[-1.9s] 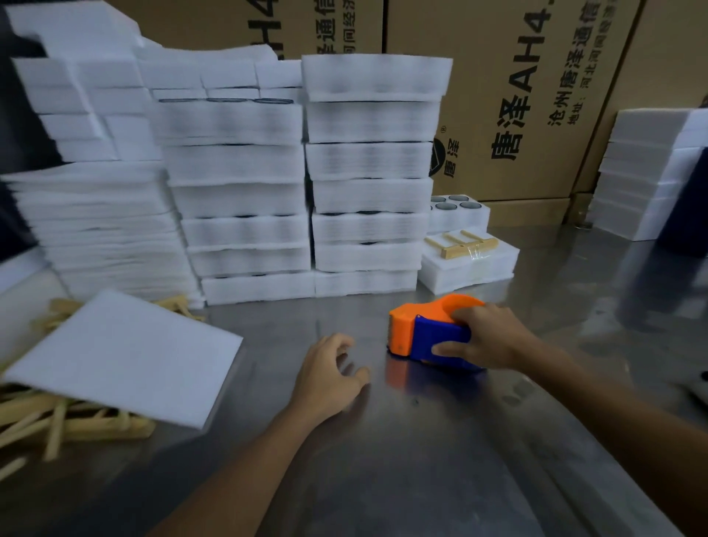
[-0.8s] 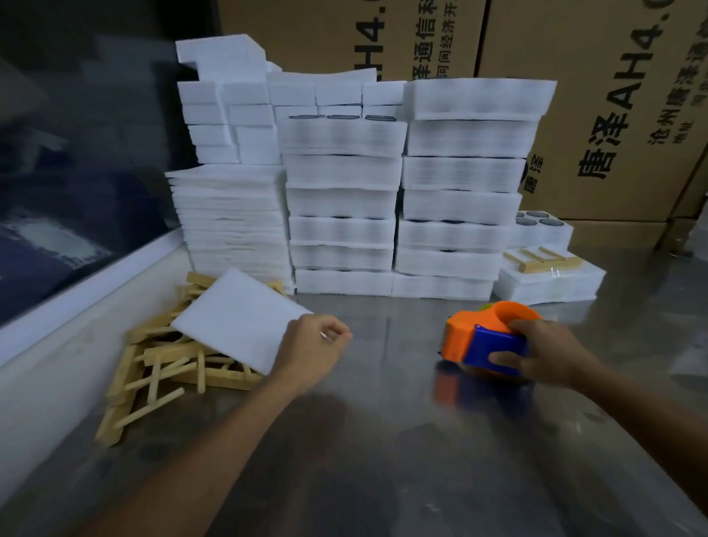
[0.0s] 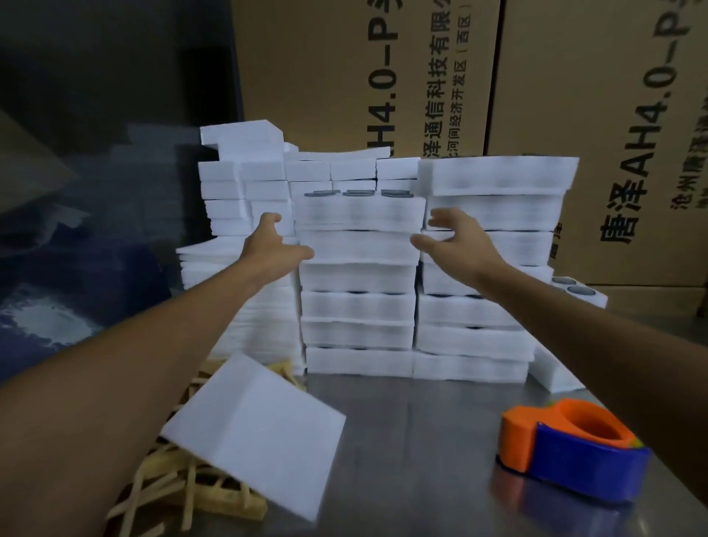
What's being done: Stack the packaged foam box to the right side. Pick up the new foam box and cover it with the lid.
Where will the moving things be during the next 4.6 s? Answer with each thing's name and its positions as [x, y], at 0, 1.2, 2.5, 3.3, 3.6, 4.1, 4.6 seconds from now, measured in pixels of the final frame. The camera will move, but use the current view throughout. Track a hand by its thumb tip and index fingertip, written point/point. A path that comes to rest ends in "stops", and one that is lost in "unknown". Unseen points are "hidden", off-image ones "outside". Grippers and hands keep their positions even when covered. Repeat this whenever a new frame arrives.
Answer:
white foam tray with six glass cups: [361, 210] [334, 199] outside outside stops
thin white foam lid sheet: [260, 432] [260, 432] [260, 432] [260, 432] [251, 428] [287, 398] [377, 393]
left hand: [313, 245]/[278, 212] [300, 179]/[269, 179] [388, 445]/[359, 397] [386, 439]/[367, 412] [287, 504]/[321, 430] [290, 403]/[305, 387] [343, 322]/[346, 319]
right hand: [412, 234]/[426, 213] [412, 178]/[410, 201] [441, 451]/[439, 463] [405, 451]/[409, 410] [406, 451]/[410, 409] [405, 448]/[411, 409] [417, 353]/[421, 348]

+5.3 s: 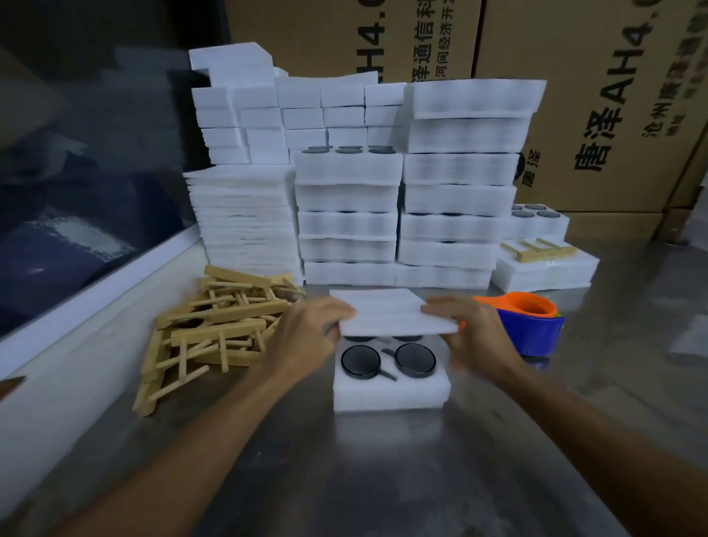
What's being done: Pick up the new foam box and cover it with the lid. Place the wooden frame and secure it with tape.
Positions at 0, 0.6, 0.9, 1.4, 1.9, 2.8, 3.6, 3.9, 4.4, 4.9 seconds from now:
thin white foam lid sheet: [388, 312] [384, 327] [382, 329] [384, 330] [385, 332] [379, 327] stops
wooden frame with three pegs: [220, 337] [220, 337] [220, 337] [220, 337] [220, 337] [226, 332] [270, 279] [348, 275] [367, 312] [369, 313]
left hand: [331, 327]/[350, 312] [332, 339]/[349, 330] [359, 339]/[345, 309] [367, 333]/[354, 319] [368, 320]/[335, 303] [252, 319]/[253, 320] [277, 269]/[278, 261] [345, 258]/[341, 252] [359, 295]/[353, 294] [357, 295]/[351, 290]
right hand: [439, 330]/[423, 308] [432, 333]/[424, 339] [403, 333]/[413, 308] [403, 323]/[412, 316] [399, 313]/[407, 297] [397, 314]/[409, 295] [398, 313]/[371, 310] [391, 317]/[375, 315] [409, 296]/[398, 291] [392, 311]/[389, 317]

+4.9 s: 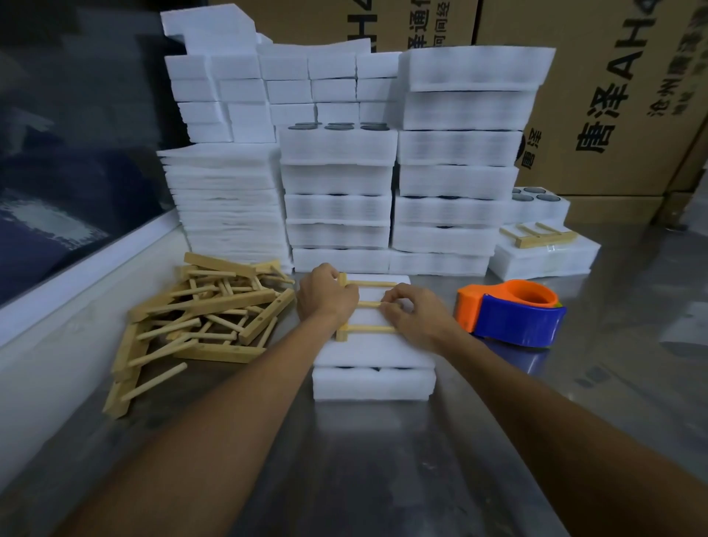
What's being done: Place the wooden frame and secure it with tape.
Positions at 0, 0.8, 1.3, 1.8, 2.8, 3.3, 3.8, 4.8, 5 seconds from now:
orange and blue tape dispenser: [512, 312] [512, 312] [504, 317] [483, 284] [399, 271] [402, 271] [395, 275] [441, 249] [441, 266]
left hand: [348, 284]/[342, 279] [379, 335]/[347, 276] [379, 322]/[347, 275] [381, 321]/[349, 273] [343, 284]/[348, 270] [339, 272]/[342, 272] [326, 273]/[331, 270] [259, 247]/[259, 245] [269, 276]/[273, 276]
right hand: [385, 302]/[381, 308] [384, 302]/[381, 309] [464, 282]/[502, 283] [477, 274]/[507, 289] [374, 216]/[392, 246] [381, 219]/[388, 243] [367, 222]/[387, 245] [393, 205]/[437, 232] [386, 229]/[434, 245]

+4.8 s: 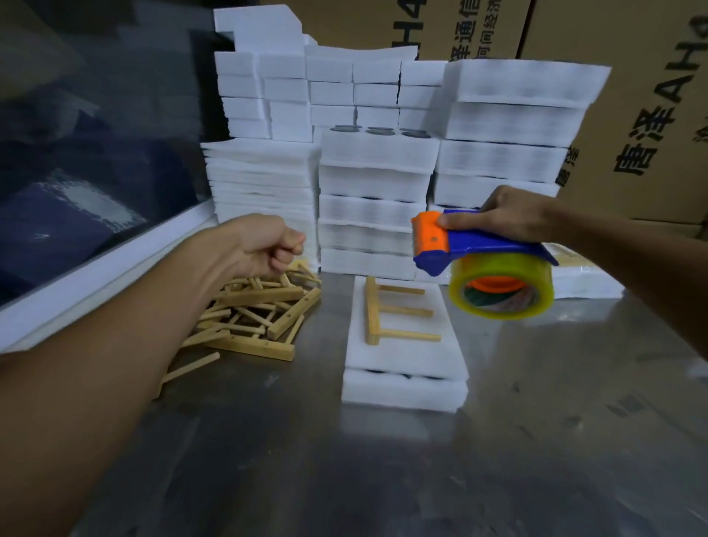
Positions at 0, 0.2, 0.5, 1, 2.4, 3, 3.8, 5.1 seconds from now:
orange and blue tape dispenser: [487, 262] [484, 279] [483, 281] [470, 296] [470, 305] [472, 302] [531, 293] [521, 330]
left hand: [298, 245]/[300, 243] [304, 274]/[309, 275] [307, 303]/[310, 293] [302, 304]/[306, 297] [343, 337]/[344, 339] [414, 332]/[386, 276] [409, 332]/[389, 281] [414, 335]/[390, 283]
right hand: [440, 214]/[477, 244] [430, 238]/[472, 257] [426, 247]/[472, 258] [412, 275]/[456, 261] [411, 283]/[458, 279] [414, 286]/[460, 280] [483, 256]/[514, 274] [486, 288]/[493, 298]

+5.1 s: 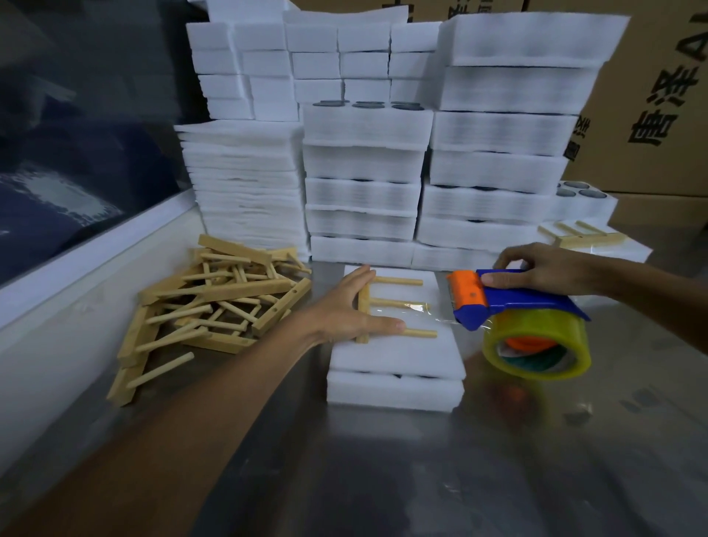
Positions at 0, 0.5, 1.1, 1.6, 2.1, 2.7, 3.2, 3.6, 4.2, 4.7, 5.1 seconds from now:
orange and blue tape dispenser: [523, 321] [519, 319] [516, 318] [506, 325] [510, 311] [500, 313] [494, 313] [493, 310] [492, 308] [506, 298] [522, 296]
right hand: [484, 275]/[493, 285] [515, 331]/[497, 281] [527, 337]/[502, 284] [521, 344]/[492, 287] [534, 367]/[494, 254] [529, 368]/[516, 258] [512, 367]/[518, 294] [511, 364]/[516, 288] [471, 324]/[457, 264] [499, 317]/[480, 271] [522, 314]/[493, 270]

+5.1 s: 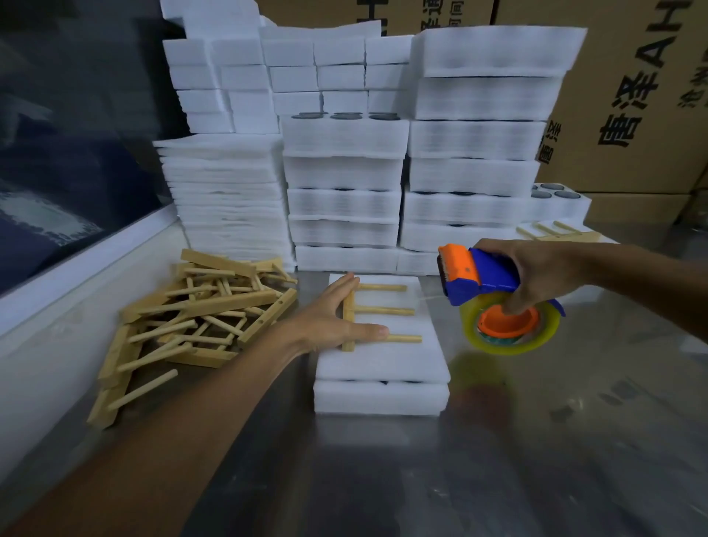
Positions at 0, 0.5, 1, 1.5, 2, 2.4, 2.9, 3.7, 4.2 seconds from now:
orange and blue tape dispenser: [501, 297] [540, 315] [507, 326] [494, 326] [508, 341] [505, 296] [492, 295] [511, 292] [506, 319]
right hand: [502, 314]/[473, 273] [541, 332]/[500, 292] [506, 332]/[475, 308] [489, 330]/[458, 306] [498, 345]/[497, 331] [494, 307]/[489, 268] [495, 312]/[490, 265] [500, 276]/[511, 277] [504, 299]/[511, 307]

